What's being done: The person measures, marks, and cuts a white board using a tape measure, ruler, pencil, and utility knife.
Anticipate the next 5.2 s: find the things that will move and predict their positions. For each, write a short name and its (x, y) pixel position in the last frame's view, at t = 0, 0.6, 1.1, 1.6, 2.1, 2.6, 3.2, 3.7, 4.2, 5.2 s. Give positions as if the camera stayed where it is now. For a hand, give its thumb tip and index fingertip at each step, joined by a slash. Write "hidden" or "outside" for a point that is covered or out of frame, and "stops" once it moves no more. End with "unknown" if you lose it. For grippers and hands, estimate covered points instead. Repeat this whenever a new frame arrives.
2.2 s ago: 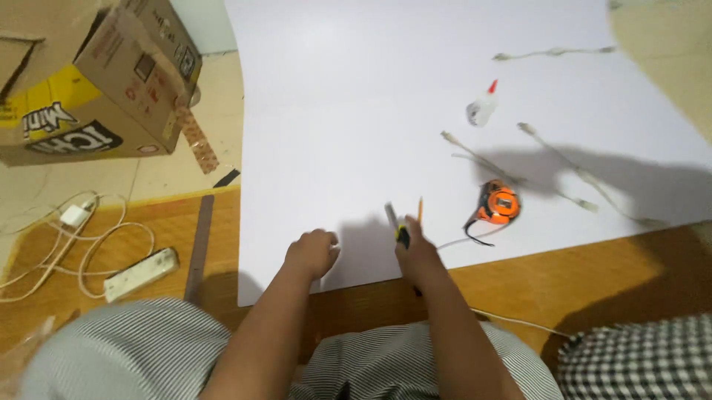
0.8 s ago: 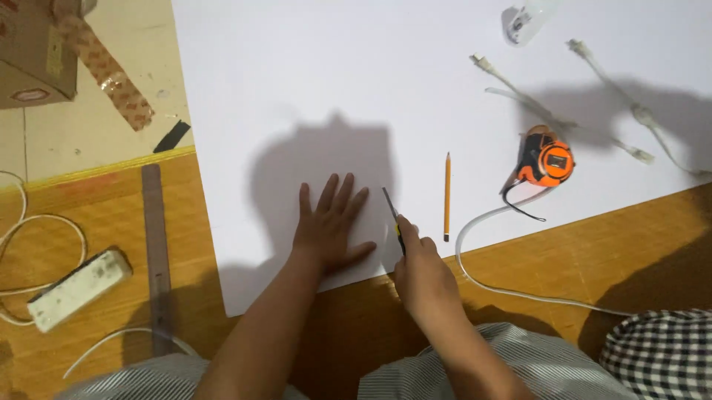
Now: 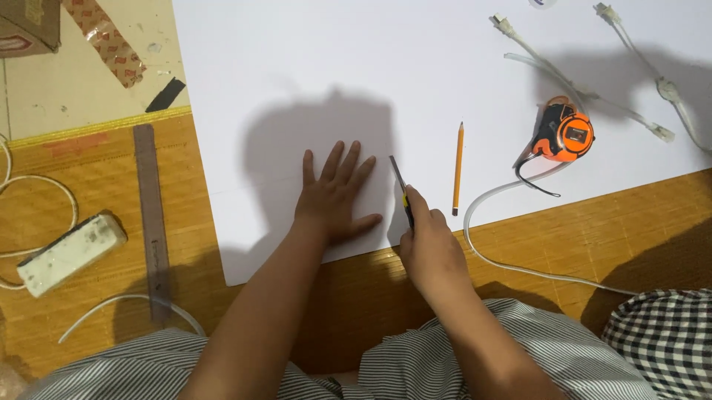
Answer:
yellow and black utility knife: (408, 211) (400, 196) (402, 210) (406, 211) (440, 209) (465, 201) (433, 205) (433, 201) (408, 194) (414, 206)
translucent blue ruler: (152, 222) (152, 222) (152, 222) (162, 202) (334, 137) (388, 186) (384, 182) (386, 181) (395, 178) (395, 178)
left hand: (379, 216)/(369, 163) (377, 217)/(369, 164) (358, 192)/(357, 163) (169, 192)/(156, 191) (338, 130)/(329, 120) (383, 217)/(383, 208) (391, 215)/(380, 169) (398, 213)/(381, 165) (417, 204)/(428, 171) (400, 203)/(417, 182)
right hand: (413, 234)/(413, 191) (410, 237)/(407, 192) (406, 236)/(407, 192) (406, 234)/(411, 188) (434, 227)/(447, 186) (456, 218)/(470, 174) (434, 221)/(438, 179) (426, 207)/(431, 182) (412, 200)/(413, 187) (421, 195)/(424, 180)

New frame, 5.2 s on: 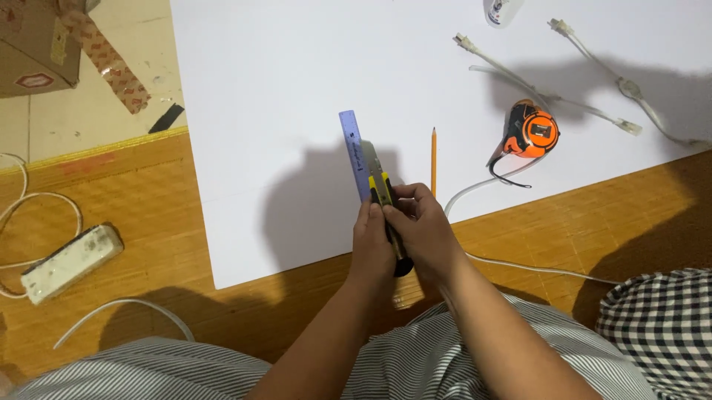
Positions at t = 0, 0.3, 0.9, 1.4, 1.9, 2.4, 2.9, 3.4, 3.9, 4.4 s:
yellow and black utility knife: (385, 207) (385, 207) (409, 200) (402, 186) (391, 189) stops
left hand: (371, 204)/(389, 186) (367, 202)/(384, 183) (363, 193)/(355, 167) (374, 214)/(359, 165) (374, 212)/(359, 164) (373, 212)/(359, 164) (374, 212)/(360, 163) (373, 212)/(359, 164) (377, 219)/(359, 162) (378, 220)/(359, 162)
right hand: (389, 194)/(394, 183) (391, 203)/(393, 182) (407, 216)/(414, 185) (402, 198)/(406, 167) (392, 203)/(395, 173) (390, 202)/(391, 170) (390, 202)/(392, 170) (390, 203)/(392, 171) (394, 200)/(391, 167) (396, 200)/(394, 168)

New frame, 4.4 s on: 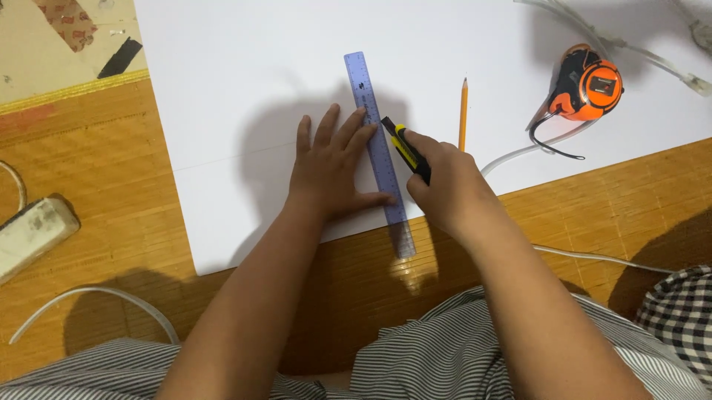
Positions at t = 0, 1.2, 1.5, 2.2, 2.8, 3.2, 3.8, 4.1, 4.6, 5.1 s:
yellow and black utility knife: (413, 157) (399, 152) (398, 151) (400, 149) (401, 156) (402, 161) (409, 180) (412, 187) (418, 210) (420, 227)
left hand: (394, 198)/(372, 129) (401, 213)/(379, 130) stops
right hand: (420, 176)/(417, 136) (412, 182)/(404, 138) (406, 185)/(403, 139) (397, 202)/(408, 146) (396, 208)/(410, 155) (405, 208)/(412, 160) (421, 222)/(412, 176) (422, 227)/(412, 183) (424, 253)/(418, 207) (433, 269)/(422, 221)

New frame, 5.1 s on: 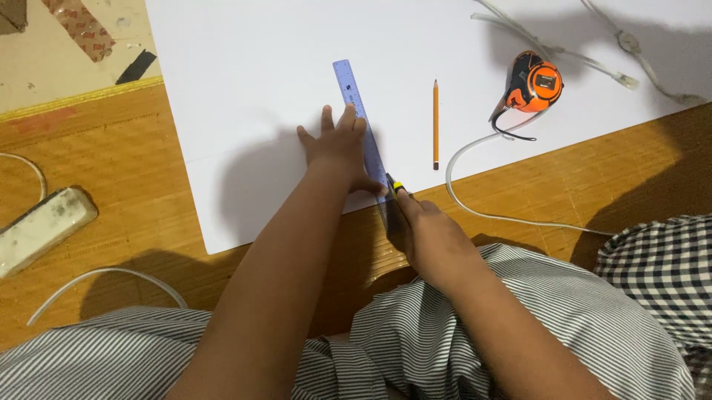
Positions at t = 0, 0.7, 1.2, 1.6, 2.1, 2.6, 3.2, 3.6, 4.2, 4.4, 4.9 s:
yellow and black utility knife: (399, 196) (405, 209) (410, 216) (430, 189) (387, 142) (386, 142) (382, 139) (383, 139) (382, 141) (381, 141) (382, 152)
right hand: (412, 230)/(401, 192) (419, 243)/(407, 208) (424, 254)/(412, 216) (436, 208)/(430, 171) (395, 163)/(393, 128) (395, 163)/(392, 127) (392, 162)/(389, 127) (392, 162)/(391, 127) (391, 163)/(387, 129) (394, 163)/(386, 130) (394, 181)/(387, 146)

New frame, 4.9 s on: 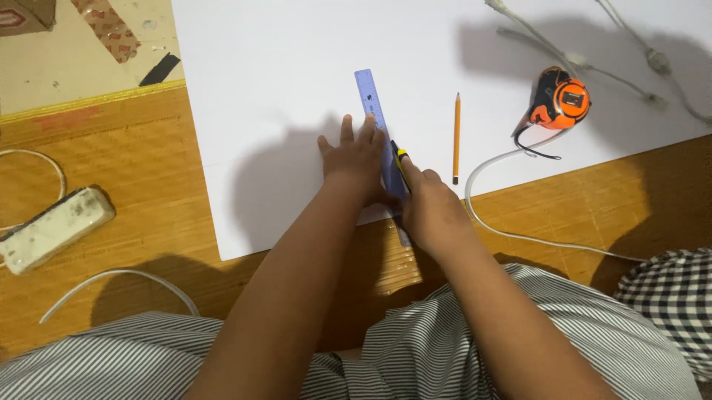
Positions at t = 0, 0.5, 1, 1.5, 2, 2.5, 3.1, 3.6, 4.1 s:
yellow and black utility knife: (403, 167) (411, 197) (419, 226) (420, 231) (425, 239) (437, 226) (414, 149) (427, 146) (419, 141)
translucent blue ruler: (385, 158) (385, 158) (385, 158) (385, 158) (385, 158) (385, 158) (383, 161) (330, 169) (292, 163)
right hand: (415, 198)/(408, 160) (421, 223)/(413, 186) (428, 256)/(419, 216) (435, 264)/(424, 225) (438, 274)/(429, 234) (443, 250)/(439, 212) (412, 168)/(416, 131) (429, 163)/(435, 131) (408, 160)/(427, 135)

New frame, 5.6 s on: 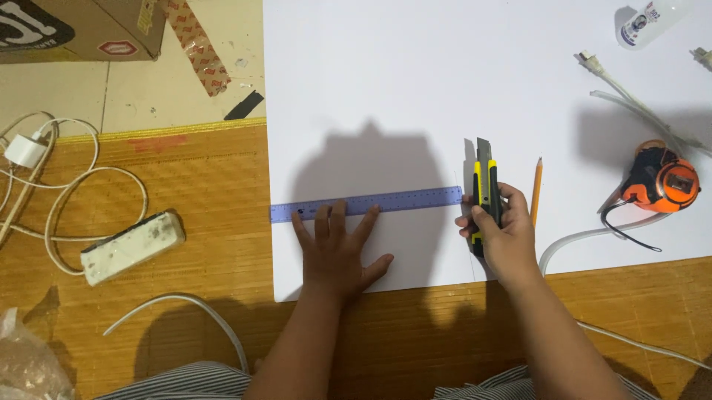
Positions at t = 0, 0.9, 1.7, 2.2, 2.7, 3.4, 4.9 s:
yellow and black utility knife: (486, 197) (485, 199) (482, 200) (480, 200) (325, 198) (292, 201) (289, 203)
right hand: (479, 210)/(490, 186) (478, 210)/(489, 188) (475, 211)/(485, 190) (473, 211)/(484, 189) (342, 208)/(323, 192) (329, 208)/(297, 194) (334, 209)/(298, 197)

